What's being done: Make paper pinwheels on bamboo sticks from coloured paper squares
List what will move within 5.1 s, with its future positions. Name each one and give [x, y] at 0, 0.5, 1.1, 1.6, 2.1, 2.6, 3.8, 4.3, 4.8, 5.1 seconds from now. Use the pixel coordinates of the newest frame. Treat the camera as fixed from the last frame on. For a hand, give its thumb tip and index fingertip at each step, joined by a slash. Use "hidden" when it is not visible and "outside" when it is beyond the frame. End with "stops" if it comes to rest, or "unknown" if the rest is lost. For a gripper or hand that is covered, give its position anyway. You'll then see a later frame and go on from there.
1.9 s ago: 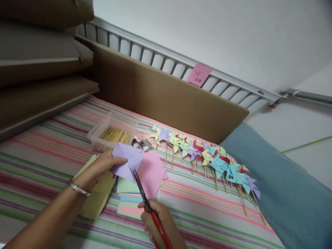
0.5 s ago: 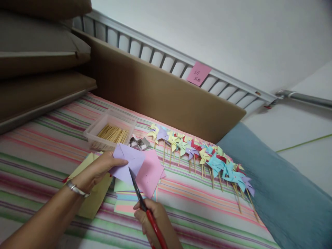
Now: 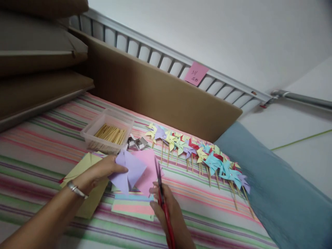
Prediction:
purple paper square: [129, 170] [146, 188] [128, 163] [124, 160] [126, 161] [126, 161] [129, 158] [155, 174] [149, 174] [145, 177]
red-handled scissors: [163, 199] [168, 188] [156, 195] [145, 206] [145, 205] [145, 205] [157, 185] [173, 190] stops
left hand: [129, 171]/[130, 168] [144, 181]/[144, 185] [131, 161]/[131, 159] [127, 159]/[126, 157] [128, 161]/[128, 158] [129, 161]/[129, 159] [129, 158]/[133, 157] [150, 189]/[156, 175] [143, 171]/[144, 171] [142, 172]/[143, 172]
right hand: [153, 204]/[153, 185] [156, 188]/[159, 175] [144, 190]/[145, 181] [135, 212]/[134, 207] [133, 210]/[133, 206] [134, 210]/[133, 206] [152, 181]/[149, 178] [156, 174]/[154, 167] [153, 176]/[150, 174] [149, 179]/[150, 173]

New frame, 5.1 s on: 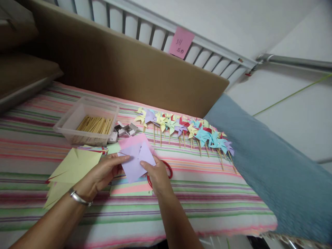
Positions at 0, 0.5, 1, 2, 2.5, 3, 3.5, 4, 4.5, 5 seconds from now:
purple paper square: [137, 161] [128, 155] [126, 153] [132, 157] [133, 159] [132, 164] [136, 164] [127, 155] [127, 156] [132, 160]
left hand: [132, 156]/[134, 156] [131, 155]/[131, 150] [128, 153]/[128, 149] [132, 159]/[133, 156] [136, 161]/[136, 154] [133, 164]/[132, 159] [138, 163]/[137, 162] [127, 156]/[127, 155] [128, 157]/[127, 157] [133, 164]/[132, 164]
right hand: [141, 162]/[142, 156] [143, 161]/[143, 149] [129, 170]/[124, 170] [136, 161]/[134, 163] [137, 161]/[137, 163] [137, 163]/[147, 144] [140, 162]/[144, 147] [140, 162]/[144, 147] [134, 167]/[130, 168] [137, 166]/[135, 168]

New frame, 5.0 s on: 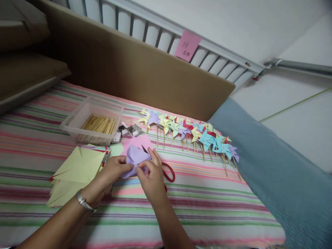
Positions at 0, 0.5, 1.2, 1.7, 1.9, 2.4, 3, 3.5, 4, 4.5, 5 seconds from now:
purple paper square: [135, 161] [136, 163] [142, 180] [145, 169] [143, 166] [133, 160] [128, 158] [133, 162] [133, 163] [134, 163] [138, 176]
left hand: [136, 165]/[135, 165] [138, 166]/[135, 168] [138, 183]/[139, 184] [139, 165]/[141, 163] [143, 166]/[144, 166] [134, 159]/[134, 158] [130, 158]/[130, 157] [134, 163]/[133, 164] [137, 164]/[135, 164] [135, 165]/[132, 166] [137, 178]/[137, 179]
right hand: [140, 168]/[138, 170] [140, 168]/[138, 169] [141, 180]/[138, 166] [147, 166]/[149, 153] [146, 162]/[150, 151] [143, 161]/[146, 151] [137, 170]/[132, 170] [138, 167]/[136, 169] [138, 168]/[136, 170] [141, 166]/[141, 165] [139, 177]/[137, 160]

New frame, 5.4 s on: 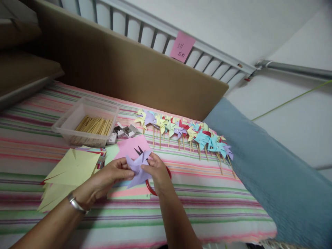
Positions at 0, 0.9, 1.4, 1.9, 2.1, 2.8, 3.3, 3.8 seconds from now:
purple paper square: [139, 168] [136, 166] [125, 160] [121, 159] [125, 162] [128, 166] stops
left hand: [136, 173]/[138, 165] [137, 165]/[139, 163] [126, 158]/[124, 159] [124, 158]/[122, 159] [129, 162]/[125, 164] [131, 166]/[131, 165] stops
right hand: [141, 166]/[143, 154] [137, 164]/[141, 154] [137, 162]/[139, 152] [131, 170]/[127, 170] [131, 168]/[129, 169] [134, 167]/[133, 170] [136, 167]/[134, 167] [131, 167]/[130, 164]

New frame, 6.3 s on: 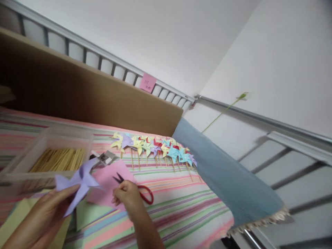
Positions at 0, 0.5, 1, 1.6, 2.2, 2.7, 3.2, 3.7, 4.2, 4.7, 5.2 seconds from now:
purple paper square: hidden [96, 187] [98, 191] [104, 193] [106, 196] [107, 195] [107, 195] [107, 196] [106, 196] [107, 197] [107, 199]
right hand: [114, 188]/[117, 190] [123, 187]/[125, 190] [117, 185]/[118, 191] [114, 196]/[113, 198] [113, 197]/[111, 198] [114, 196]/[111, 199] [112, 196]/[111, 198] [112, 198]/[111, 200] [112, 198]/[111, 201] [112, 199]/[114, 202] [112, 199]/[114, 201]

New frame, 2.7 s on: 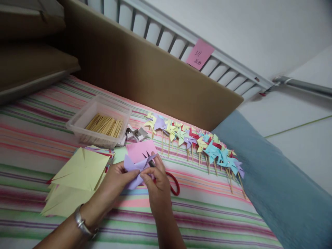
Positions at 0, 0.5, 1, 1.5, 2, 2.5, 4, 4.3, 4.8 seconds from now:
left hand: [142, 170]/[143, 167] [142, 170]/[143, 168] [142, 172]/[143, 167] [142, 172]/[143, 169] [143, 173]/[143, 170] [143, 174]/[143, 170] [145, 175]/[146, 170] stops

